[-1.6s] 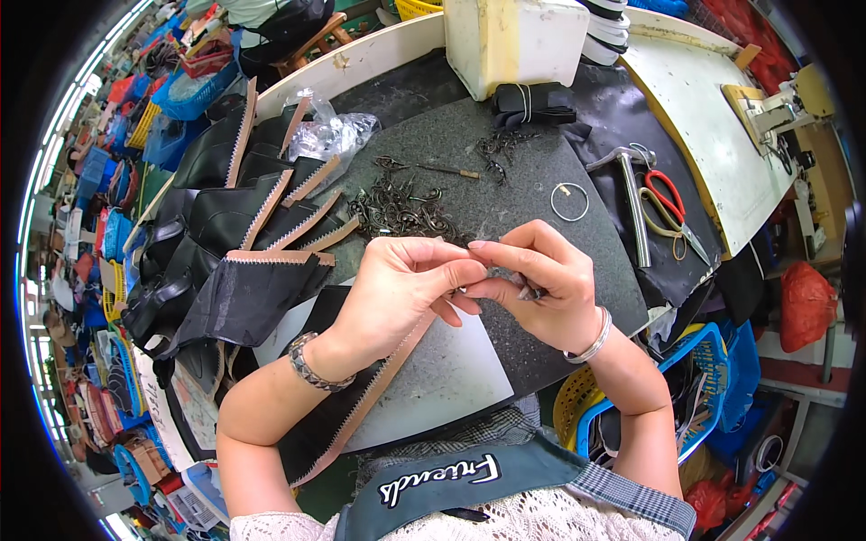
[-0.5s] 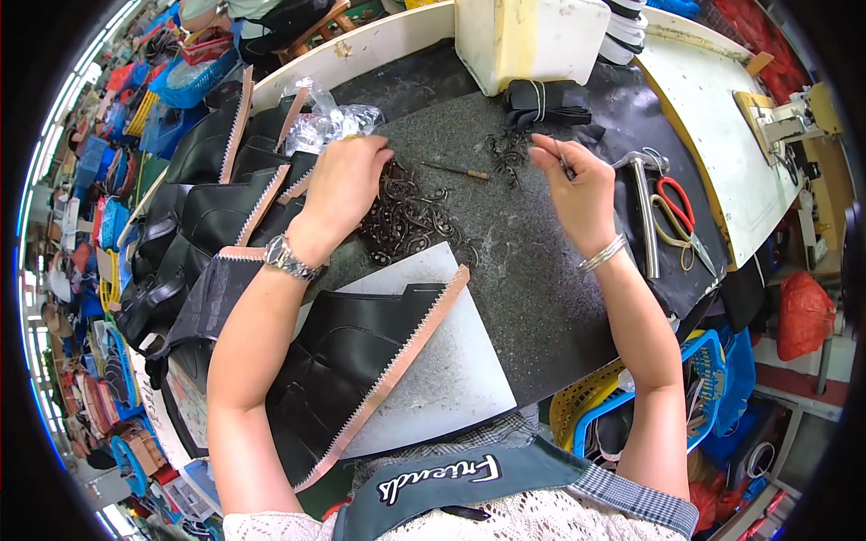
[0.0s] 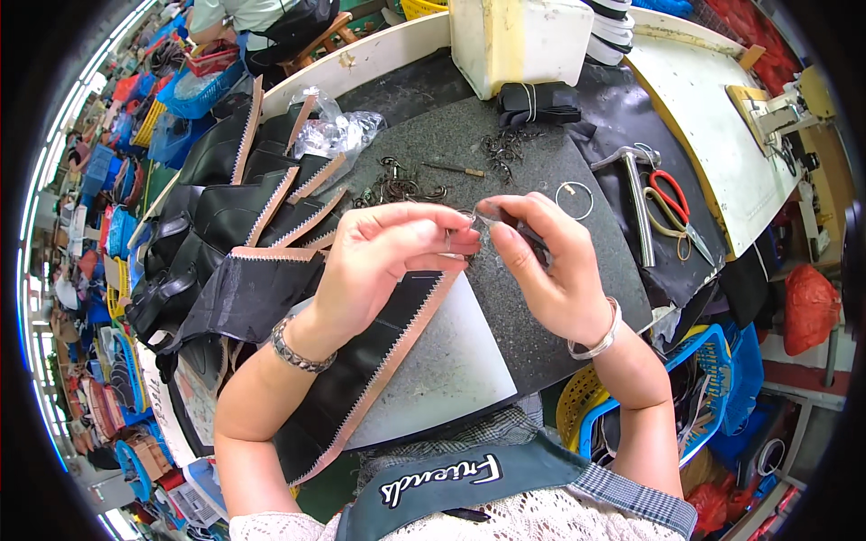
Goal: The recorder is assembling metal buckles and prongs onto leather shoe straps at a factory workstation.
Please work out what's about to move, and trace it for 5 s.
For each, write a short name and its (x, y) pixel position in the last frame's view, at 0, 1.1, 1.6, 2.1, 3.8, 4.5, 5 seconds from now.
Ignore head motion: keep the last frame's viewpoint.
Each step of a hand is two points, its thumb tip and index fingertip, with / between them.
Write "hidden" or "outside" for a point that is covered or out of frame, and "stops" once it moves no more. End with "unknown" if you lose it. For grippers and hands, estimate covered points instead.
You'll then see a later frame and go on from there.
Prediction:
small metal thread snips: (516, 229) (506, 246) (501, 244) (551, 265) (539, 169) (497, 238) (544, 260)
dark metal buckle: (470, 220) (474, 232) (470, 234) (476, 243) hidden hidden hidden
dark metal buckle: hidden hidden hidden hidden hidden (458, 230) (471, 247)
left hand: (437, 214)/(459, 208) (450, 239)/(458, 218) (454, 245)/(460, 227) (464, 248)/(474, 239) (403, 187)/(406, 178) (446, 233)/(443, 229) (447, 244)/(451, 238)
right hand: (494, 235)/(491, 218) (506, 254)/(515, 220) (501, 250)/(509, 216) (490, 245)/(499, 211) (507, 159)/(516, 143) (502, 249)/(508, 221) (478, 261)/(509, 199)

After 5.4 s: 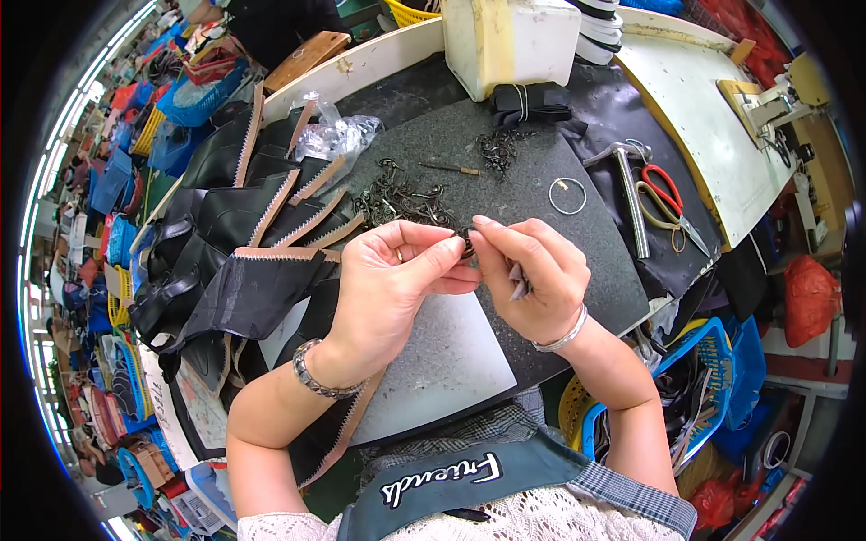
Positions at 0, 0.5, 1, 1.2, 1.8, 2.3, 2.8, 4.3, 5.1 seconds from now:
small metal thread snips: (520, 280) (540, 254) (538, 286) (540, 254) (549, 155) (527, 188) (495, 233) (502, 229) (511, 241)
dark metal buckle: (465, 242) (465, 246) (477, 271) (479, 262) hidden hidden hidden hidden hidden
left hand: (452, 241)/(454, 236) (452, 241)/(470, 247) (471, 266)/(482, 270) (473, 250)/(486, 246) (389, 169)/(379, 160) (444, 219)/(457, 207) (437, 214)/(447, 197) (460, 240)/(463, 218) (453, 240)/(462, 228)
right hand: (477, 239)/(484, 221) (481, 253)/(484, 198) (480, 280)/(474, 244) (491, 247)/(488, 239) (515, 145)/(523, 133) (514, 210)/(497, 212) (491, 248)/(502, 213) (509, 244)/(511, 210) (491, 247)/(504, 209)

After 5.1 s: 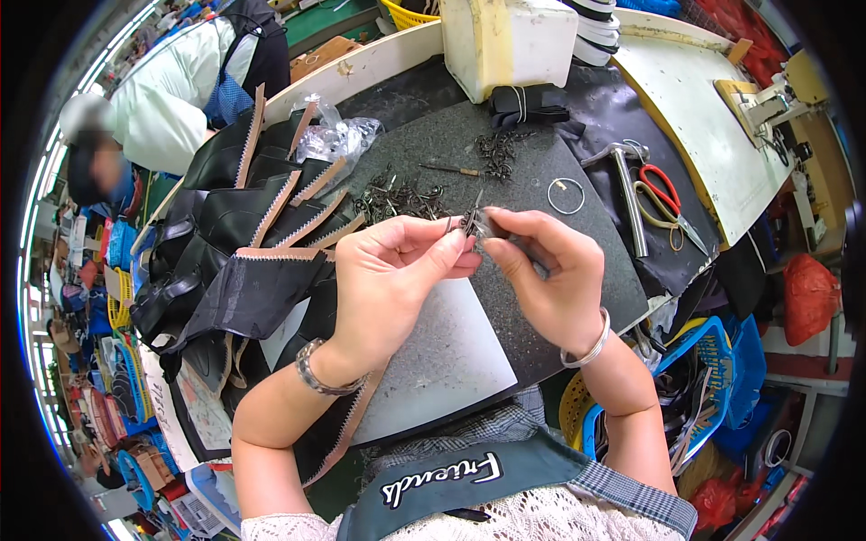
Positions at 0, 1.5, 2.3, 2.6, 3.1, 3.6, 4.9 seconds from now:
small metal thread snips: (511, 239) (539, 280) (540, 145) (544, 154) (502, 227) (499, 234) (549, 276)
dark metal buckle: (471, 225) (483, 278) (497, 148) hidden hidden hidden hidden
dark metal buckle: hidden hidden hidden hidden (454, 215) (463, 221) (477, 230)
left hand: (454, 238)/(463, 227) (479, 281)/(480, 278) (439, 203)/(434, 190) (429, 196)/(426, 188) (445, 216)/(448, 190) (454, 229)/(461, 211) (475, 247)/(488, 233)
right hand: (492, 246)/(505, 208) (481, 299)/(478, 254) (505, 139)/(512, 134) (511, 142)/(511, 146) (490, 235)/(504, 213) (501, 246)/(515, 220) (491, 241)/(502, 224)

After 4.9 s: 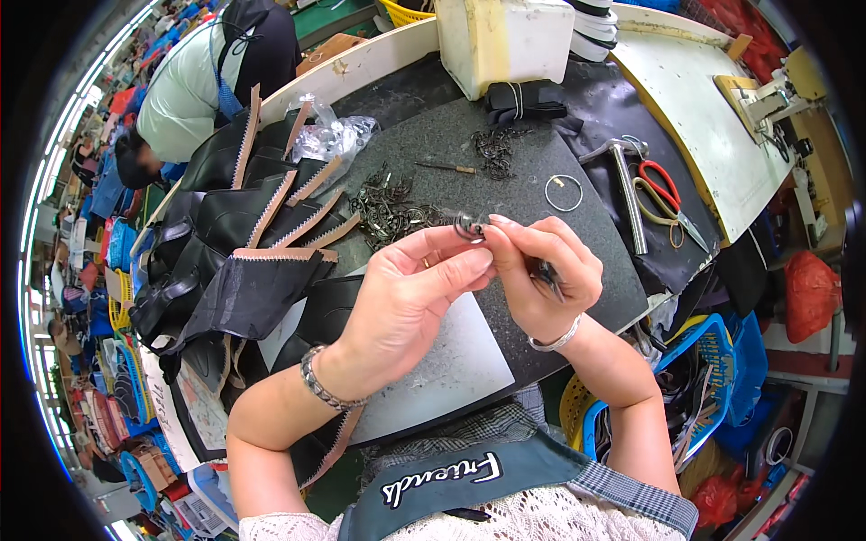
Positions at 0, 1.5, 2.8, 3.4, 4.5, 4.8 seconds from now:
small metal thread snips: (544, 275) (530, 303) (539, 237) (495, 233) (532, 261) (537, 273)
dark metal buckle: (470, 229) (479, 283) hidden hidden hidden hidden
dark metal buckle: hidden hidden (469, 205) (464, 226) (453, 224) (472, 268)
left hand: (468, 246)/(481, 232) (469, 276)/(477, 287) (454, 200)/(466, 187) (453, 231)/(458, 219) (433, 221)/(447, 214) (461, 264)/(468, 268)
right hand: (485, 240)/(495, 223) (483, 293)/(474, 262) (522, 231)/(535, 213) (496, 241)/(509, 216) (468, 261)/(480, 217) (480, 283)/(479, 234)

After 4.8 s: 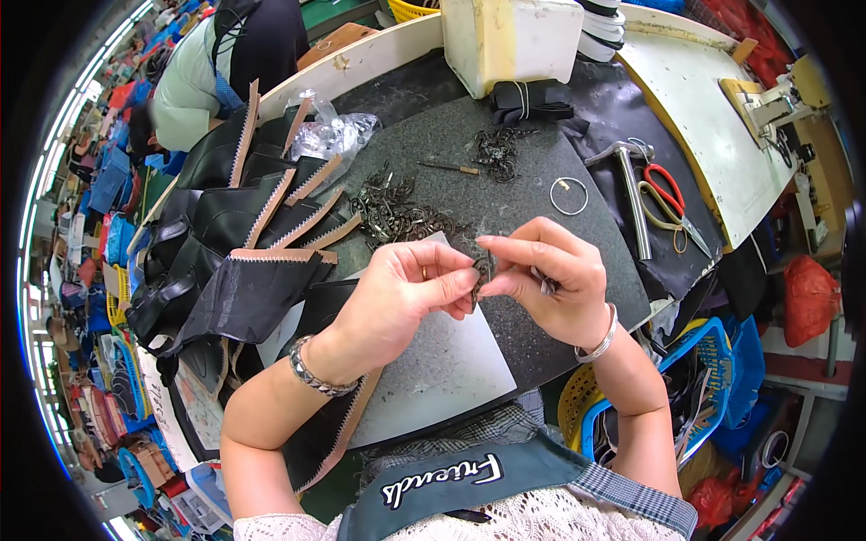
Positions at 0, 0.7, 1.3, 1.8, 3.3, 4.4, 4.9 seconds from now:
small metal thread snips: (545, 281) (536, 164) (477, 216) hidden (534, 274) hidden (487, 219)
dark metal buckle: hidden hidden (449, 221) (461, 230) (472, 271) hidden hidden
left hand: (468, 271)/(475, 274) (411, 189)/(404, 165) (440, 218)/(441, 212) (447, 241)/(451, 231) (468, 268)/(466, 264) (410, 171)/(408, 161) (448, 222)/(445, 200)
right hand: (486, 289)/(486, 241) (503, 154)/(515, 145) (477, 225)/(488, 206) (494, 223)/(482, 218) (476, 287)/(472, 248) (518, 151)/(527, 148) (486, 235)/(502, 210)

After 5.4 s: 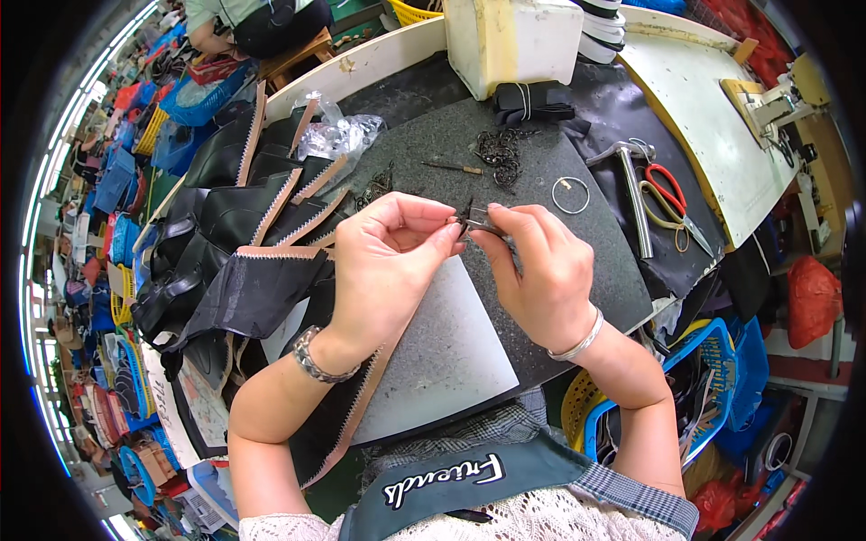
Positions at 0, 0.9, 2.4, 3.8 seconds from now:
small metal thread snips: (490, 225) (529, 284) (554, 150) (499, 236)
left hand: (454, 229)/(451, 212) (467, 243)/(468, 223) (405, 195)/(405, 185) (454, 232)/(462, 231)
right hand: (486, 234)/(499, 215) (483, 240)/(488, 222) (516, 148)/(521, 139) (494, 245)/(513, 225)

